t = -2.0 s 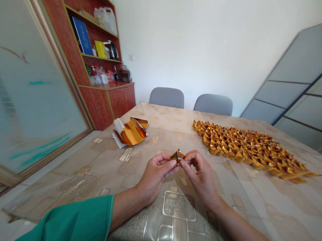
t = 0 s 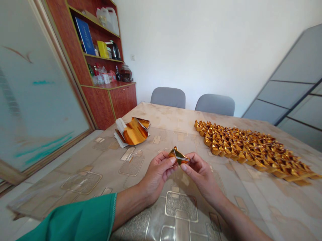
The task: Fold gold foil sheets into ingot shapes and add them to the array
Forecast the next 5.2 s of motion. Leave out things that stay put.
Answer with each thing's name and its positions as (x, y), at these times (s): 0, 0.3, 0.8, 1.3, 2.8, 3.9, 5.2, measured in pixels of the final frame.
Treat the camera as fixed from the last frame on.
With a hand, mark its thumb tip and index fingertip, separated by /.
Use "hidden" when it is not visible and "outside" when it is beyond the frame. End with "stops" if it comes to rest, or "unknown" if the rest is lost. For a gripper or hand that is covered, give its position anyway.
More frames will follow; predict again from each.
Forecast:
folded gold foil piece: (179, 157) (179, 157) (180, 158) (180, 158) (183, 161) (183, 160) (180, 170)
left hand: (177, 159)/(174, 157) (178, 160)/(176, 156) (176, 156)/(178, 156) (176, 156)/(176, 155) (178, 159)/(176, 156) (179, 159)/(177, 156) (182, 167)/(178, 173)
right hand: (183, 164)/(183, 164) (183, 163)/(184, 166) (184, 162)/(185, 166) (184, 162)/(184, 164) (185, 163)/(187, 166) (185, 162)/(186, 160) (188, 168)/(189, 173)

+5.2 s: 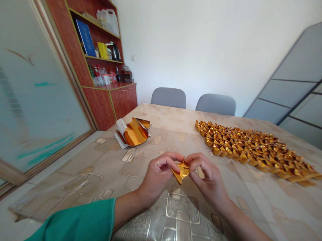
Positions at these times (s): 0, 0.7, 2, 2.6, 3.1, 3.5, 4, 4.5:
folded gold foil piece: (182, 171) (181, 160) (180, 160) (181, 160) (190, 170) (185, 164) (184, 160) (178, 156)
left hand: (183, 168)/(179, 174) (180, 161)/(179, 159) (180, 161)/(178, 160) (178, 157)/(178, 156) (183, 165)/(184, 163) (186, 170)/(184, 167) (187, 169)/(182, 168) (178, 158)/(174, 160)
right hand: (189, 168)/(191, 174) (185, 166)/(185, 162) (185, 165)/(186, 166) (181, 171)/(185, 153) (194, 162)/(191, 166) (194, 158)/(189, 154) (189, 164)/(186, 162) (186, 165)/(185, 165)

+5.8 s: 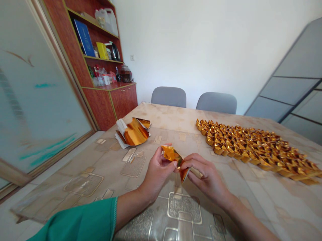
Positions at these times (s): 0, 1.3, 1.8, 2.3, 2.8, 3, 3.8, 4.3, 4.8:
left hand: (179, 161)/(172, 148) (179, 159)/(178, 156) (178, 157)/(176, 156) (177, 156)/(174, 156) (179, 159)/(176, 157) (181, 161)/(178, 158) (182, 162)/(178, 159) (184, 167)/(180, 162) (181, 161)/(177, 159)
right hand: (187, 171)/(180, 172) (185, 169)/(185, 168) (185, 172)/(185, 167) (194, 165)/(184, 163) (187, 171)/(186, 171) (186, 165)/(188, 168) (185, 166)/(190, 157) (186, 167)/(190, 162) (186, 164)/(188, 165)

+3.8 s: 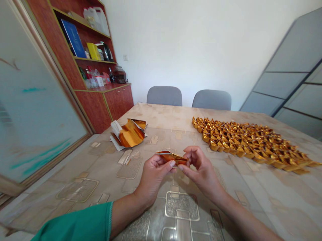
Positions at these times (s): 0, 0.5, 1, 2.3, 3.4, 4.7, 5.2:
right hand: (180, 165)/(185, 155) (181, 165)/(185, 161) (181, 163)/(184, 163) (183, 160)/(184, 161) (185, 160)/(187, 165) (182, 162)/(187, 171) (183, 161)/(187, 170)

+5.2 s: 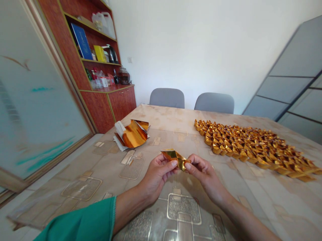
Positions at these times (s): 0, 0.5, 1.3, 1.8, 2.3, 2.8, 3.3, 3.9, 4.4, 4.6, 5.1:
folded gold foil piece: (177, 159) (178, 158) (178, 159) (181, 160) (178, 159) (181, 163) (180, 164) (183, 170) (182, 171) (182, 168) (180, 162)
left hand: (179, 161)/(176, 158) (177, 158)/(175, 160) (178, 159)/(170, 158) (177, 165)/(181, 161) (174, 155)/(171, 158) (178, 160)/(175, 159) (179, 161)/(174, 160) (181, 165)/(176, 164) stops
right hand: (186, 163)/(190, 172) (187, 161)/(191, 172) (186, 163)/(188, 169) (185, 161)/(188, 165) (189, 158)/(186, 157) (187, 163)/(186, 168) (185, 172)/(182, 173) (183, 175)/(179, 170) (185, 175)/(182, 176) (185, 177)/(182, 177) (182, 168)/(187, 173)

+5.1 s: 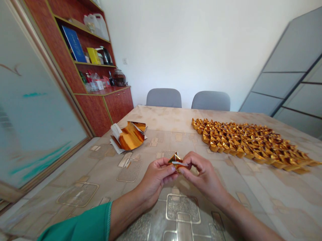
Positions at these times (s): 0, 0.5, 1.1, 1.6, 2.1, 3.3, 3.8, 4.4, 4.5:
right hand: (179, 167)/(184, 172) (180, 167)/(183, 171) (186, 164)/(189, 170) (183, 166)/(187, 171) (182, 167)/(186, 168) (183, 168)/(187, 166) (178, 169)/(184, 175) (181, 165)/(188, 174) (180, 166)/(186, 175)

